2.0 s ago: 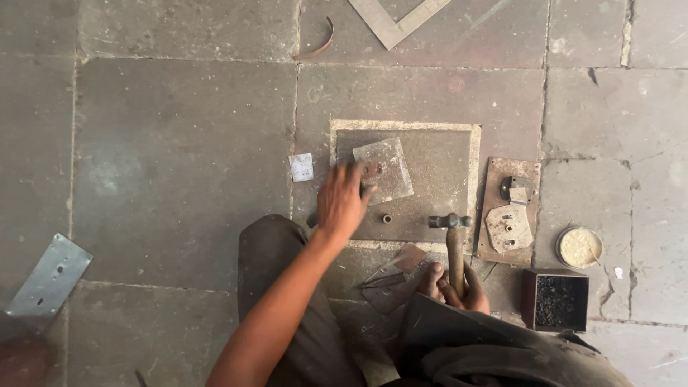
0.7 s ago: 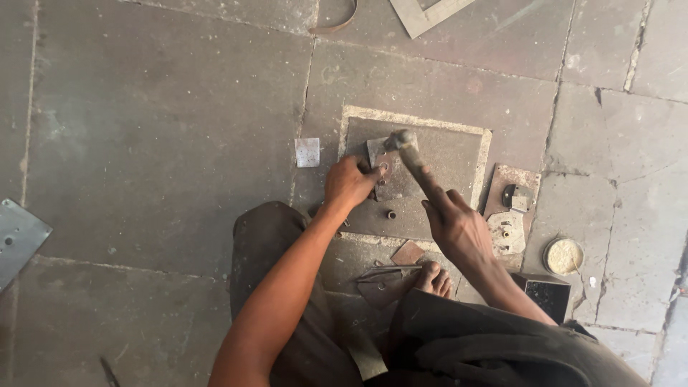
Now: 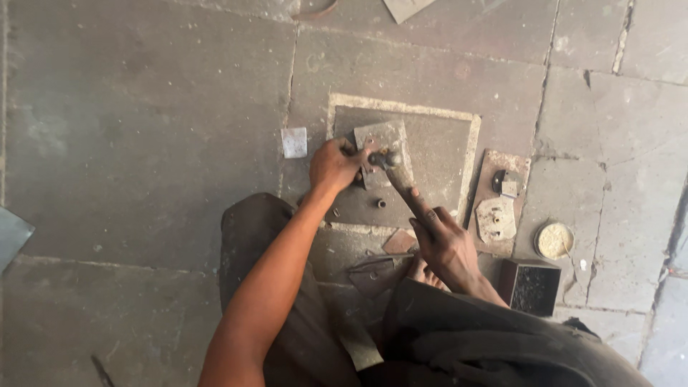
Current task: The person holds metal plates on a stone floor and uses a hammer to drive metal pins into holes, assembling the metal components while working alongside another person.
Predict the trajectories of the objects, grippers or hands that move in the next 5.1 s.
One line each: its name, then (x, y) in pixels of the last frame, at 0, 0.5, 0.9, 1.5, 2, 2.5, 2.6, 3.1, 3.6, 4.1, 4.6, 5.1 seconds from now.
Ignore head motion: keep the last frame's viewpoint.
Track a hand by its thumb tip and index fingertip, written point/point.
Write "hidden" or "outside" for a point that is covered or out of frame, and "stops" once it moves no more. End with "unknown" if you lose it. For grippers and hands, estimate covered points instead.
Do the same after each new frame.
ball-peen hammer with wooden handle: (404, 186) (411, 195) (415, 248) (441, 265) stops
rusty rectangular lock plate: (498, 202) (498, 202) (498, 202) (503, 196) (463, 185) (453, 188) (454, 187) (466, 186) stops
small oval metal flange: (370, 157) (370, 153) (365, 152) (378, 161) (420, 204) (430, 193) (432, 191) (441, 181) (453, 203) stops
pale metal plate with cut corners: (497, 219) (497, 219) (497, 219) (497, 213) (446, 198) (463, 225) (463, 225) (447, 202) (450, 197) (449, 198) (447, 200) (448, 203)
left hand: (370, 153)/(355, 163) (369, 153)/(354, 160) (375, 162)/(354, 160) (386, 160)/(378, 159) (422, 206)/(415, 208) (436, 180)/(450, 184) (436, 182)/(450, 182) (450, 185)/(450, 179) (453, 198)/(448, 192) (446, 201)/(444, 194) (448, 196)/(434, 168) (459, 197)/(448, 196)
right hand: (412, 224)/(415, 193) (418, 234)/(419, 202) (415, 278)/(432, 254) (499, 229)/(507, 202) (451, 215)/(463, 190) (487, 221)/(483, 218) (490, 223)/(485, 219) (473, 214)/(470, 208) (462, 206)/(464, 202) (461, 211)/(467, 200) (466, 204)/(484, 195) (467, 207)/(487, 201)

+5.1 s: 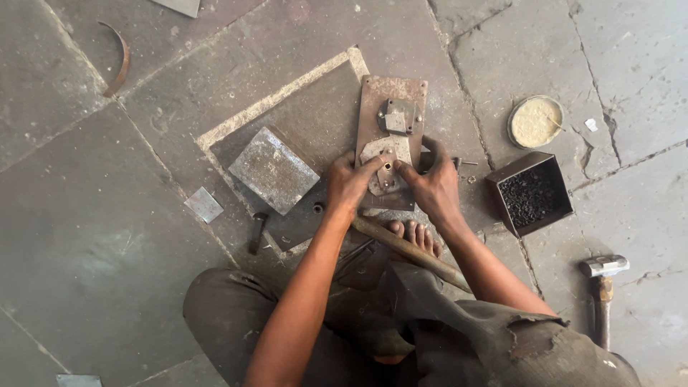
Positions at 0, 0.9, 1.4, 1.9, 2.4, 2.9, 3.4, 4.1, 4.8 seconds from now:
small metal cube: (396, 121) (396, 121) (396, 121) (396, 121) (396, 121) (396, 121) (396, 121) (386, 120) (409, 132)
right hand: (397, 164)/(423, 136) (398, 167)/(418, 139) (398, 164)/(418, 137) (397, 160)/(415, 134) (397, 166)/(405, 155) (397, 164)/(410, 155) (393, 164)/(406, 155) (397, 141)/(389, 106) (409, 147)/(414, 121)

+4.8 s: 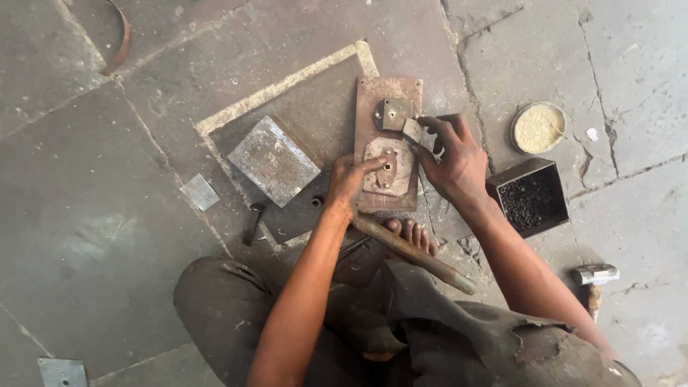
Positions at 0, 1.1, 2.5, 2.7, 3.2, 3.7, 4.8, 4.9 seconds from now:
rusty rectangular lock plate: (388, 140) (382, 137) (382, 134) (385, 133) (374, 136) (366, 184) (143, 211) (138, 204)
small oval metal flange: (387, 168) (384, 164) (463, 88) stops
pale metal plate with cut corners: (388, 167) (385, 164) (390, 161) (462, 90) stops
small metal cube: (414, 130) (379, 119) (403, 121) (402, 118) (502, 49) stops
steel anvil block: (274, 161) (274, 161) (274, 161) (274, 161) (274, 161) (274, 161) (244, 169) (246, 164)
left hand: (383, 162)/(374, 159) (379, 160)/(373, 155) (369, 150)/(371, 162) (359, 145)/(368, 169) (360, 154)/(336, 119) (326, 159)/(345, 162) (162, 218)/(157, 211) (159, 211)/(152, 206)
right hand: (412, 145)/(419, 119) (389, 134)/(382, 105) (399, 137)/(402, 108) (403, 133)/(405, 105) (501, 55)/(514, 30) (418, 160)/(413, 133) (243, 196)/(223, 134) (255, 188)/(236, 126)

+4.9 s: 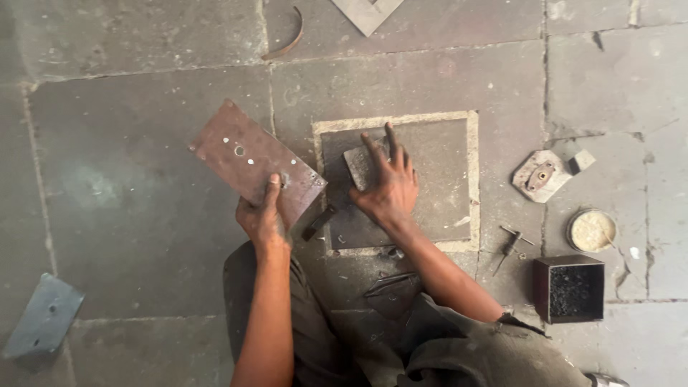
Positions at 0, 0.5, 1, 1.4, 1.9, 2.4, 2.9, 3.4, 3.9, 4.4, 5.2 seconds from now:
ball-peen hammer with wooden handle: (398, 256) (398, 256) (466, 274) (537, 190) (518, 194) (485, 191) (490, 211) (474, 263) (474, 263) (464, 254) (542, 178)
rusty rectangular lock plate: (258, 163) (404, 53) (433, 70) (441, 72) (438, 72) (432, 71) (430, 71) (576, 156) (446, 71) (428, 78) (426, 76)
steel anvil block: (364, 166) (425, 167) (425, 176) stops
left hand: (275, 176)/(263, 170) (421, 87)/(374, 59) (450, 103)/(395, 72) (453, 106)/(401, 73) (448, 102)/(399, 72) (444, 100)/(402, 76) (435, 106)/(395, 83) (547, 101)/(534, 110) (447, 91)/(402, 83) (426, 90)/(391, 89) (424, 89)/(394, 86)
right hand: (355, 189)/(368, 134) (445, 200)/(459, 175) (473, 303)/(475, 288) (485, 216)/(524, 175) (494, 216)/(511, 183) (491, 197)/(485, 185) (486, 233)/(480, 206) (627, 198)/outside (472, 96)/(465, 90) (450, 268)/(468, 259) (501, 206)/(533, 169)

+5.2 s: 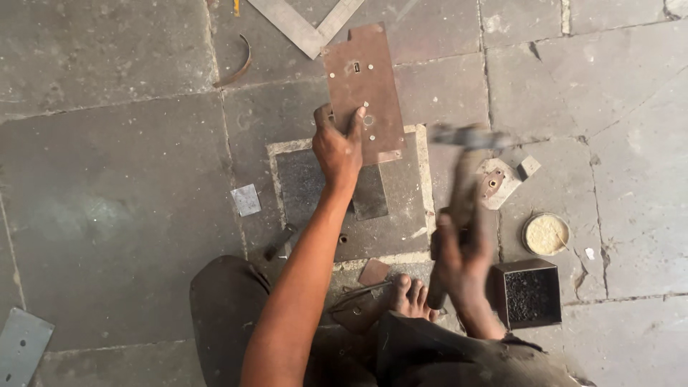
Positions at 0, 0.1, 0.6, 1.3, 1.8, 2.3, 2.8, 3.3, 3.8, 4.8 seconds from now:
ball-peen hammer with wooden handle: (462, 193) (426, 214) (416, 207) (449, 216) (364, 232) (431, 250) (437, 283) (349, 194) (317, 236) (251, 251)
rusty rectangular lock plate: (363, 97) (362, 96) (358, 96) (356, 76) (328, 245) (306, 240) (312, 233) (313, 262) (343, 267) (351, 263)
left hand: (362, 109)/(335, 107) (363, 109)/(334, 105) (357, 112)/(327, 109) (346, 125)/(328, 118) (267, 204)/(294, 193) (294, 209)/(294, 196) (302, 206)/(298, 191) (311, 228)/(296, 209) (333, 231)/(315, 221) (340, 230)/(327, 221)
right hand: (439, 219)/(468, 182) (419, 226)/(435, 189) (417, 203)/(424, 174) (427, 217)/(433, 188) (343, 241)/(372, 197) (413, 225)/(473, 146) (423, 272)/(497, 200) (388, 215)/(385, 154) (376, 244)/(339, 217) (328, 250)/(285, 231)

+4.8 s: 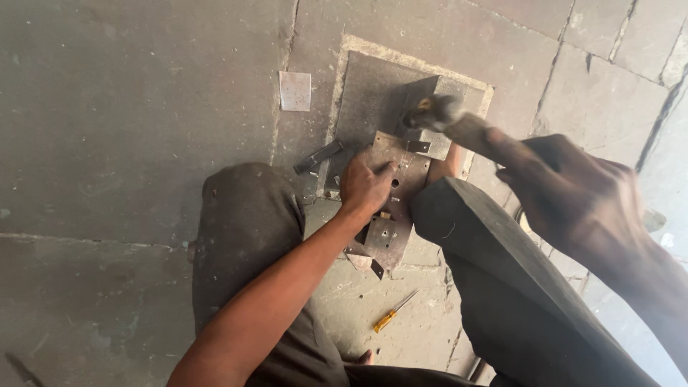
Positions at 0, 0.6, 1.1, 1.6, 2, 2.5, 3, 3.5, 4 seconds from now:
ball-peen hammer with wooden handle: (489, 142) (545, 170) (476, 151) (548, 151) (601, 205) (548, 166) (528, 214) (498, 223) (545, 229)
rusty rectangular lock plate: (391, 200) (388, 201) (387, 199) (378, 195) (389, 172) (392, 174) (444, 163) (424, 202) (464, 221)
left hand: (397, 162)/(370, 150) (395, 166)/(387, 157) (394, 161)/(388, 154) (391, 156)/(390, 148) (422, 127)/(393, 121) (422, 130)/(399, 127) (411, 152)/(396, 131) (389, 226)/(375, 194) (401, 221)/(400, 200)
right hand: (508, 171)/(496, 134) (529, 173)/(539, 152) (492, 179)/(479, 148) (531, 188)/(562, 140) (583, 220)/(640, 167) (535, 199)/(562, 156) (515, 211)/(528, 175) (475, 224)/(490, 189) (514, 230)/(531, 197)

